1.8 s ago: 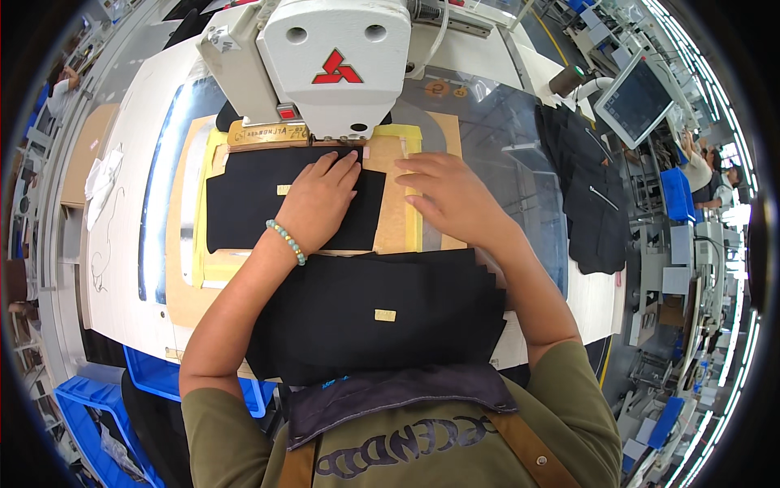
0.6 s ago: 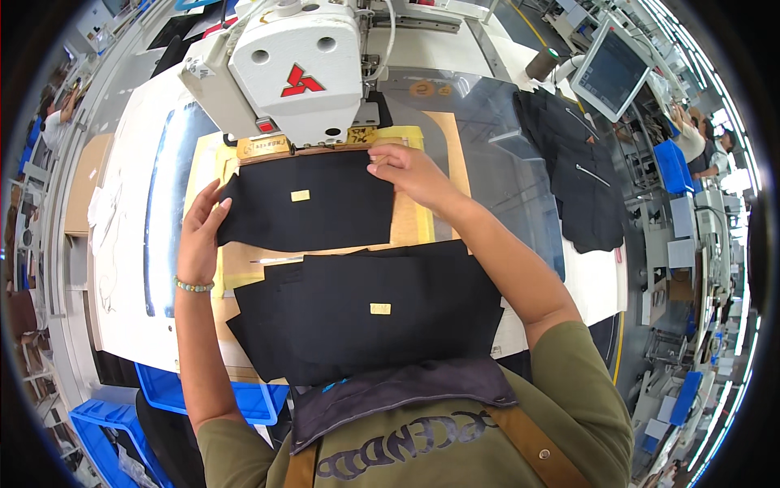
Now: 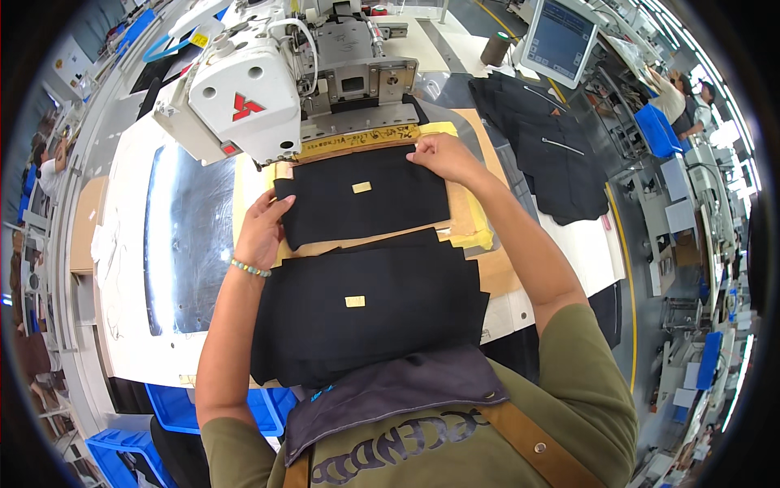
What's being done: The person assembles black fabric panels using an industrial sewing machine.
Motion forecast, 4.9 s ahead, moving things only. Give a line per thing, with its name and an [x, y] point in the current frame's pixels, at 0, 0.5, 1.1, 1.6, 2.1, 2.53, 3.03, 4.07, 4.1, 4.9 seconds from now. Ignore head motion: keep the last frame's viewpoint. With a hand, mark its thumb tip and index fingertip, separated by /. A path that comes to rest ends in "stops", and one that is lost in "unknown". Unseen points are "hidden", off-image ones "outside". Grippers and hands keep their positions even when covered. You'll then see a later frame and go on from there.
sewn black panel with zipper and yellow sticker: [363, 195] [392, 233] [384, 263] [385, 262] [382, 263] [384, 263] [382, 256] [618, 284] [621, 290] [492, 337]
left hand: [291, 199]/[291, 188] [317, 263]/[328, 234] [325, 235]/[324, 243] [372, 239]/[372, 224] [382, 249]/[370, 259] [383, 258]/[381, 252] [380, 261]/[380, 254] [341, 225]/[345, 222] [341, 226]/[345, 223] [444, 409]/[445, 408]
right hand: [407, 157]/[421, 162] [464, 191]/[457, 179] [462, 258]/[453, 229] [444, 244]/[440, 225] [416, 246]/[422, 234] [410, 246]/[419, 235] [399, 251]/[401, 245] [664, 306]/[684, 301] [663, 320]/[680, 316] [592, 335]/[608, 343]

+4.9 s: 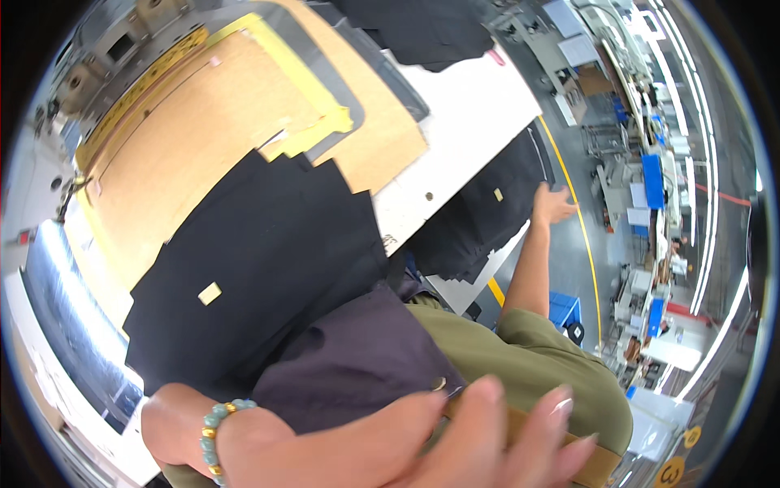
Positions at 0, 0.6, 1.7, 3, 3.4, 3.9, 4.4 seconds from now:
black fabric piece with zipper: [433, 30] [406, 13] [258, 40] [190, 51] [197, 50] [180, 68] [149, 120]
left hand: [500, 415]/[504, 421] [167, 302]/[156, 274] [166, 265]/[150, 246] [185, 148]/[187, 118] [172, 144]/[173, 118] [158, 154]/[159, 129] [132, 198]/[129, 177]
right hand: [547, 183]/[566, 187] [424, 8]/outside [292, 1]/outside [290, 58]/[289, 55] [290, 67]/[282, 59] [271, 61]/[261, 52] [228, 90]/[216, 84]

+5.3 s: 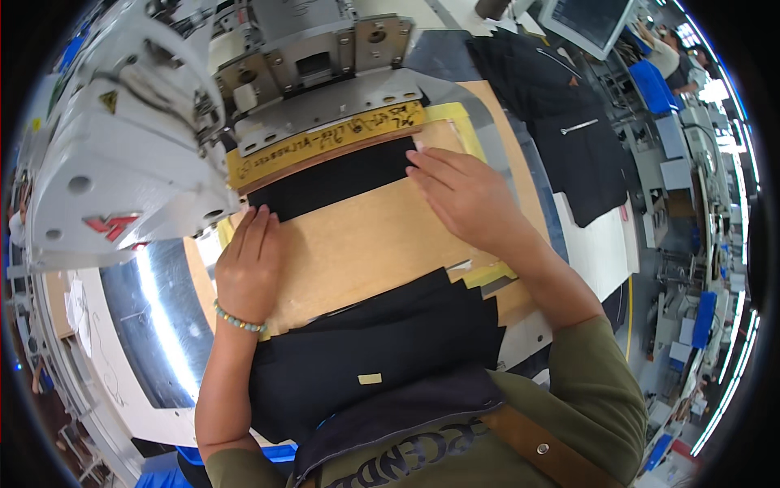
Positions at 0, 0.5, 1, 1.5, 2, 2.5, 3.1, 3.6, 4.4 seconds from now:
black fabric panel with yellow sticker: [370, 354] [370, 354] [370, 354] [370, 354] [370, 354] [370, 360] [390, 315] [377, 277] [379, 278]
left hand: [269, 240]/[271, 217] [265, 239]/[270, 214] [273, 237]/[277, 214] [272, 236]/[275, 215] [301, 278]/[302, 256] [338, 356]/[346, 334] [291, 317]/[288, 306] [283, 261]/[283, 225] [284, 272]/[289, 264]
right hand: [430, 191]/[418, 171] [430, 193]/[419, 173] [436, 192]/[424, 172] [435, 192]/[423, 171] [438, 184]/[426, 168] [406, 346]/[388, 325] [435, 268]/[431, 254] [421, 213]/[406, 179] [411, 224]/[399, 192]

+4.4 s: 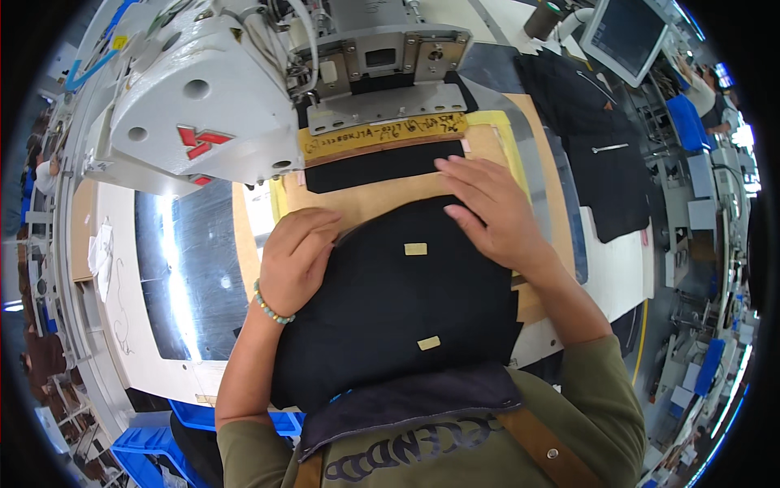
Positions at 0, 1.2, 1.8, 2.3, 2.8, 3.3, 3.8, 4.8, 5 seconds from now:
black fabric panel with yellow sticker: [412, 259] [404, 219] [394, 215] [394, 219] [399, 215] [399, 214] stops
left hand: [325, 239]/[333, 231] [317, 204]/[326, 186] [303, 204]/[314, 184] [303, 212]/[313, 183] [305, 205]/[315, 181] [365, 204]/[380, 172] [367, 202]/[380, 169] [366, 206]/[373, 169] [345, 211]/[348, 175]
right hand: [450, 210]/[443, 180] [406, 154]/[409, 149] [399, 153]/[402, 148] [398, 155]/[399, 152] [397, 151]/[402, 147] [398, 151]/[403, 146] [412, 149]/[417, 146] [418, 183]/[397, 169] [422, 184]/[399, 167]

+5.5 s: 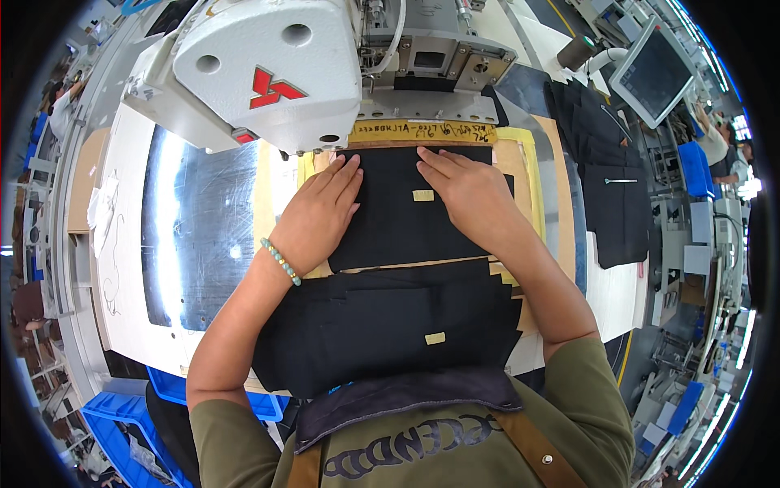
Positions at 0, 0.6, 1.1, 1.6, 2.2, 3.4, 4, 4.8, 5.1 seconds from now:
black fabric panel with yellow sticker: [414, 206] [415, 205] [400, 204] [375, 204] [355, 208] [350, 206] [334, 207] [290, 210] [281, 214]
left hand: [350, 206]/[357, 172] [351, 204]/[359, 171] [356, 201]/[364, 168] [356, 201]/[369, 172] [344, 201]/[354, 167] [348, 201]/[352, 168] [352, 200]/[355, 168] [350, 202]/[355, 170] [308, 210]/[314, 180]
right hand: [444, 189]/[427, 165] [449, 189]/[423, 164] [431, 192]/[411, 164] [400, 191]/[381, 163] [379, 185]/[365, 163] [427, 190]/[419, 166] [413, 190]/[406, 167] [406, 212]/[396, 184] [418, 209]/[409, 184]

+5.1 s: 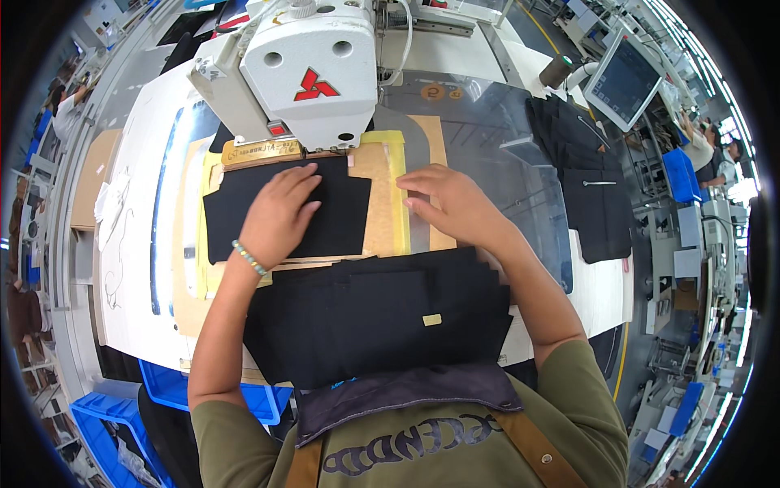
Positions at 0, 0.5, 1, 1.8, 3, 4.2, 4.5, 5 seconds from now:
black fabric piece with zipper: hidden hidden hidden [434, 143] [440, 209] [608, 353] [614, 349] [614, 349]
black fabric panel with yellow sticker: [288, 210] [277, 208] [296, 195] [380, 197] [411, 298] [601, 365] [587, 357] [587, 357]
left hand: [312, 207]/[319, 179] [212, 205]/[201, 191] [237, 205]/[233, 180] [330, 201]/[332, 180] [374, 225]/[390, 226] [320, 208]/[336, 199] [321, 215]/[336, 207] [340, 281]/[350, 251]
right hand: [411, 205]/[402, 184] [341, 221]/[332, 200] [395, 204]/[380, 180] [476, 172]/[473, 167] [518, 242]/[516, 246] [593, 377]/[591, 377] [604, 382]/[604, 390] [594, 188]/[593, 165]

